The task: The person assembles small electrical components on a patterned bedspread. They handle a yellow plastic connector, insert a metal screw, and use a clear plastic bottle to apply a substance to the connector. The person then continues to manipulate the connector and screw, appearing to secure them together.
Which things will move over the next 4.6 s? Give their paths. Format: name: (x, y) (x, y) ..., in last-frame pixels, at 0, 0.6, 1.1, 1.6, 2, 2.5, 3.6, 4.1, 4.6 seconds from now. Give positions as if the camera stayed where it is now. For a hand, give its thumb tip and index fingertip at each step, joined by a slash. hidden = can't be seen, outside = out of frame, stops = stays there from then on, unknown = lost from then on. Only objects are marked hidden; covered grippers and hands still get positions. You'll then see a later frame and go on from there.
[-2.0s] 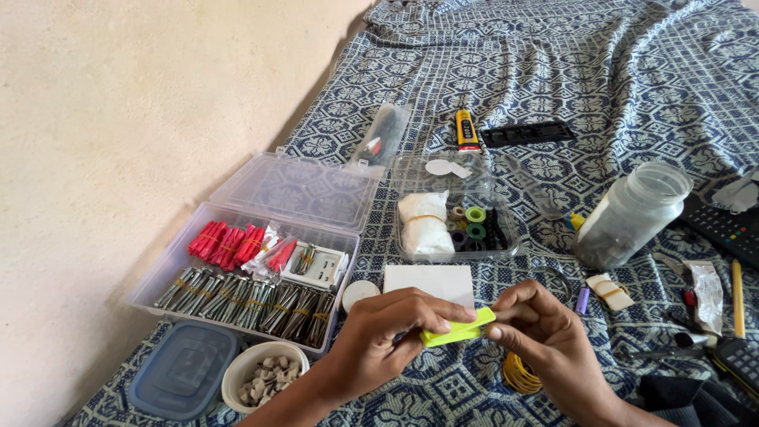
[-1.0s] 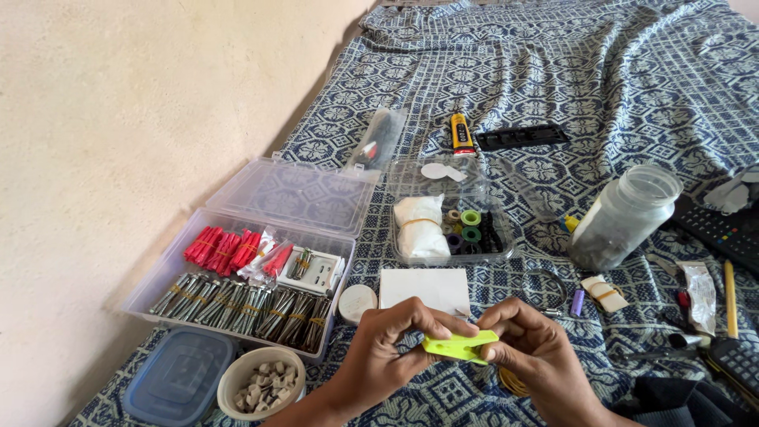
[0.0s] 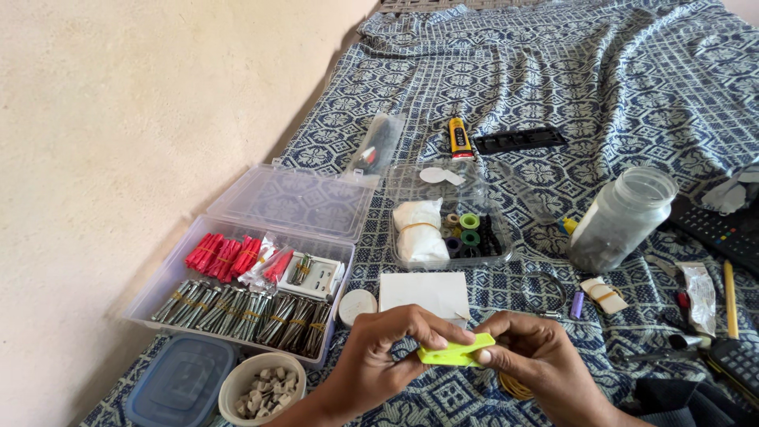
neon yellow plastic clothespin: (457, 351) (459, 358) (462, 344) (462, 329) (462, 341) (459, 340) (458, 332) (456, 332) (464, 338)
left hand: (447, 358)/(435, 345) (454, 361)/(438, 346) (458, 349)/(445, 335) (447, 333)/(445, 331) (456, 351)/(435, 340) (456, 358)/(431, 348) (453, 352)/(435, 345) (457, 352)/(427, 347) (453, 359)/(440, 352)
right hand: (484, 353)/(476, 345) (492, 356)/(485, 341) (485, 349)/(487, 329) (479, 342)/(485, 311) (486, 353)/(484, 328) (482, 349)/(483, 331) (493, 328)/(491, 326) (488, 337)/(488, 318) (488, 336)/(487, 332)

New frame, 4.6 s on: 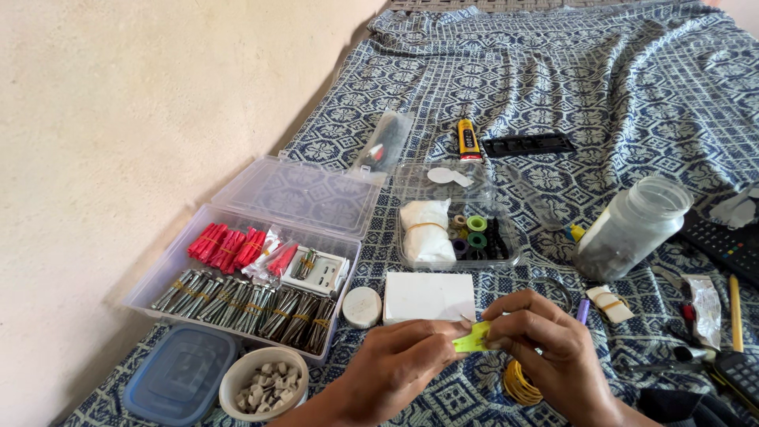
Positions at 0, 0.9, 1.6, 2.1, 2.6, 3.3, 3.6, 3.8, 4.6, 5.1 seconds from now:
neon yellow plastic clothespin: (471, 339) (480, 356) (470, 339) (475, 342) (473, 343) (481, 368) (482, 372) (480, 370) (468, 355) (470, 351)
left hand: (460, 360)/(448, 353) (468, 373)/(452, 363) (460, 349)/(440, 341) (460, 360)/(457, 341) (462, 360)/(441, 345) (461, 378)/(470, 359) (461, 380)/(462, 358) (462, 380)/(461, 360) (472, 373)/(442, 360) (471, 365)/(454, 355)
right hand: (494, 339)/(493, 335) (490, 366)/(480, 333) (499, 335)/(487, 325) (491, 346)/(483, 328) (494, 345)/(488, 319) (484, 382)/(473, 368) (481, 384)/(477, 363) (482, 384)/(476, 364) (479, 353)/(484, 334) (480, 349)/(480, 334)

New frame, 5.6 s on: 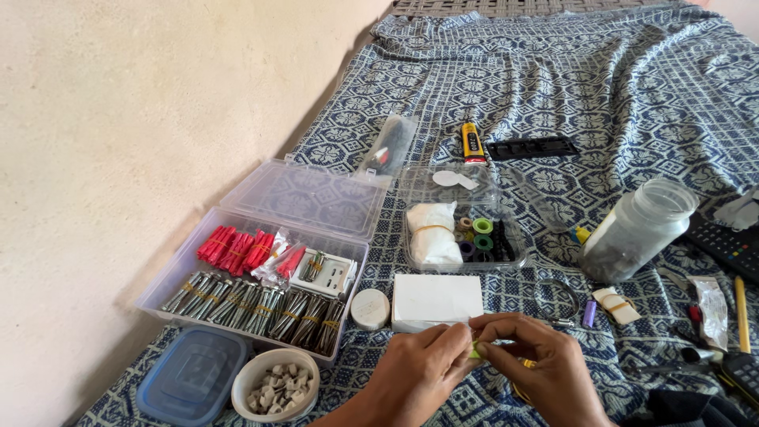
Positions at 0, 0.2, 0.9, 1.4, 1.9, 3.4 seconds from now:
neon yellow plastic clothespin: (474, 351) (470, 348) (475, 339) (467, 330) (463, 320) (474, 340)
left hand: (474, 363)/(455, 358) (477, 351)/(451, 355) (461, 354)/(467, 328) (457, 330)/(428, 342) (450, 326)/(429, 332) (451, 355)/(459, 337)
right hand: (484, 348)/(481, 336) (482, 346)/(476, 340) (493, 340)/(477, 323) (498, 333)/(486, 337) (502, 330)/(495, 328) (501, 337)/(488, 315)

